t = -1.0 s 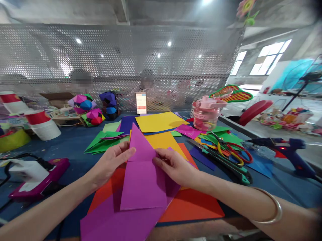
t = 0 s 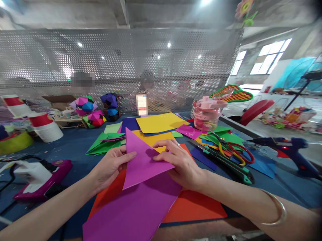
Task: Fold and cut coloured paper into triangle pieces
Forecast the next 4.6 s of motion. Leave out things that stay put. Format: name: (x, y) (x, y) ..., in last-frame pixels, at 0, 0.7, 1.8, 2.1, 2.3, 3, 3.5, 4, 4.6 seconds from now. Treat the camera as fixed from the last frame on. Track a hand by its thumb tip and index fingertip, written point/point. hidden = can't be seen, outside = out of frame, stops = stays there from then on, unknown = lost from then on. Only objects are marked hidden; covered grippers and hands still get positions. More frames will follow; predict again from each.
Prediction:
folded purple paper: (143, 163) (148, 150) (146, 147) (147, 148) (147, 148) (145, 195) (144, 193) (145, 204) (151, 196)
left hand: (140, 153)/(143, 148) (138, 153)/(144, 154) (142, 156)/(145, 150) (144, 158)/(147, 153) (144, 158)/(147, 153) (139, 155)/(145, 153) (146, 164)/(137, 174) (151, 174)/(138, 182) (151, 168)/(135, 180)
right hand: (163, 161)/(153, 162) (156, 152)/(157, 154) (151, 160)/(148, 156) (152, 159)/(156, 165) (152, 161)/(158, 166) (163, 171)/(155, 174) (160, 153)/(156, 152) (146, 174)/(152, 179) (149, 166)/(163, 170)

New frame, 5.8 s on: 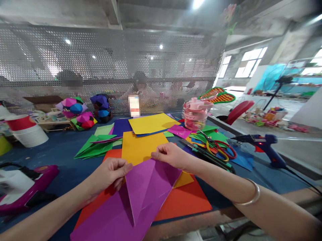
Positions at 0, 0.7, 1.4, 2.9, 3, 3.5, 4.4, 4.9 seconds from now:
folded purple paper: (147, 185) (161, 180) (158, 182) (153, 188) (153, 188) (153, 184) (149, 195) (150, 191)
red and yellow scissors: (216, 147) (216, 147) (182, 141) (148, 150) (152, 148) (157, 143) (137, 161) (142, 154)
left hand: (136, 162)/(121, 178) (142, 199)/(155, 184) (145, 201)/(150, 187) (142, 206)/(146, 192) (143, 206)/(146, 191) (145, 200)/(147, 193) (152, 233)/(151, 204) (152, 233)/(151, 204)
right hand: (147, 153)/(162, 159) (173, 146)/(172, 148) (170, 135)/(169, 139) (141, 153)/(141, 153) (145, 150)/(145, 150) (150, 141)/(151, 144) (131, 154)/(135, 162) (137, 146)/(143, 154)

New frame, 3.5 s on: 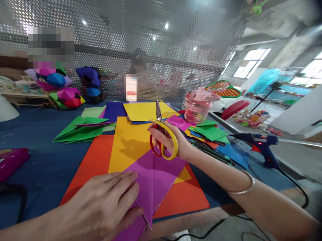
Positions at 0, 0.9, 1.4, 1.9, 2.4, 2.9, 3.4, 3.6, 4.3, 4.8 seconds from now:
folded purple paper: (151, 181) (145, 193) (146, 187) (148, 186) (147, 186) (148, 185) (149, 191) (148, 182) (149, 179) (152, 178)
red and yellow scissors: (162, 134) (133, 154) (140, 146) (142, 147) (144, 144) (147, 145) (135, 159) (155, 139) (163, 134) (208, 137)
left hand: (141, 203)/(142, 189) outside/(146, 201) (146, 236)/(146, 201) outside/(146, 203) outside/(146, 201) outside/(145, 203) (144, 237)/(146, 202) (140, 239)/(145, 202) (140, 239)/(145, 203) (127, 209)/(145, 180)
right hand: (151, 131)/(150, 133) (126, 144)/(130, 153) (133, 135)/(139, 144) (133, 138)/(136, 146) (136, 134)/(141, 142) (137, 138)/(141, 145) (123, 149)/(129, 156) (145, 133)/(149, 138) (153, 129)/(158, 133) (206, 132)/(204, 128)

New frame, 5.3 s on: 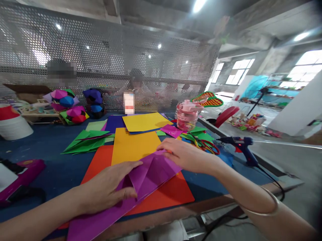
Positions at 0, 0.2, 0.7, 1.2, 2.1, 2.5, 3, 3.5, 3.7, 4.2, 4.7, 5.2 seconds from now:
folded purple paper: (147, 173) (141, 165) (131, 158) (132, 159) (136, 159) (142, 175) (142, 174) (143, 177) (143, 179) (139, 186) stops
black and green utility knife: (198, 155) (198, 155) (198, 155) (198, 155) (198, 155) (198, 155) (189, 151) (174, 161) (169, 167) (169, 175) (170, 176) (171, 178)
left hand: (137, 189)/(143, 162) (129, 162)/(133, 169) (124, 145)/(121, 150) (121, 144)/(123, 145) (120, 145)/(123, 141) (132, 180)/(147, 170) (147, 192)/(147, 154) (142, 190)/(150, 167) (143, 190)/(151, 168) (143, 182)/(156, 169) unknown
right hand: (162, 152)/(155, 153) (140, 152)/(137, 157) (140, 163)/(140, 144) (139, 163)/(139, 144) (140, 157)/(142, 143) (145, 162)/(139, 146) (188, 153)/(186, 147) (178, 166)/(169, 155) (177, 170)/(166, 159) (185, 175)/(162, 168) (183, 176)/(161, 169) (186, 179)/(163, 172)

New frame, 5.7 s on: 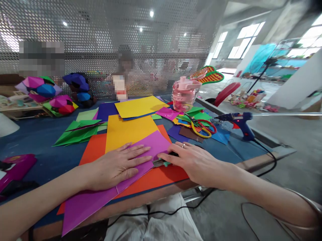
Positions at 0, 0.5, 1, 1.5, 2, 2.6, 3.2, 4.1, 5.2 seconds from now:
black and green utility knife: (166, 161) (166, 163) (165, 165) (165, 167) (162, 170) (160, 173) (156, 177) (152, 181) (148, 191)
right hand: (185, 160)/(159, 156) (186, 165)/(160, 158) (188, 168)/(160, 160) (189, 172)/(160, 161) (187, 178)/(158, 164) (184, 181)/(155, 167) (180, 183)/(151, 170) (177, 186)/(147, 173) (178, 193)/(142, 180)

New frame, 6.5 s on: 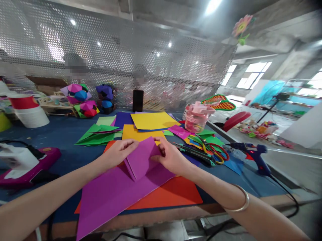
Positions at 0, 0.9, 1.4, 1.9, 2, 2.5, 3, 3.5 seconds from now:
folded purple paper: (139, 159) (132, 158) (135, 157) (140, 143) (141, 143) (137, 158) (131, 158) (133, 154)
left hand: (141, 143)/(141, 149) (141, 155)/(141, 149) (142, 153)/(140, 148) (138, 141)/(135, 138) (138, 141)/(136, 138) (144, 148)/(142, 148) (139, 139)/(136, 141) (143, 146)/(140, 144)
right hand: (151, 157)/(150, 141) (219, 129)/(228, 123) (209, 120)/(208, 117) (146, 139)/(146, 139) (145, 141)/(148, 146) (146, 158)/(152, 159) (141, 160)/(145, 164) (143, 153)/(145, 158)

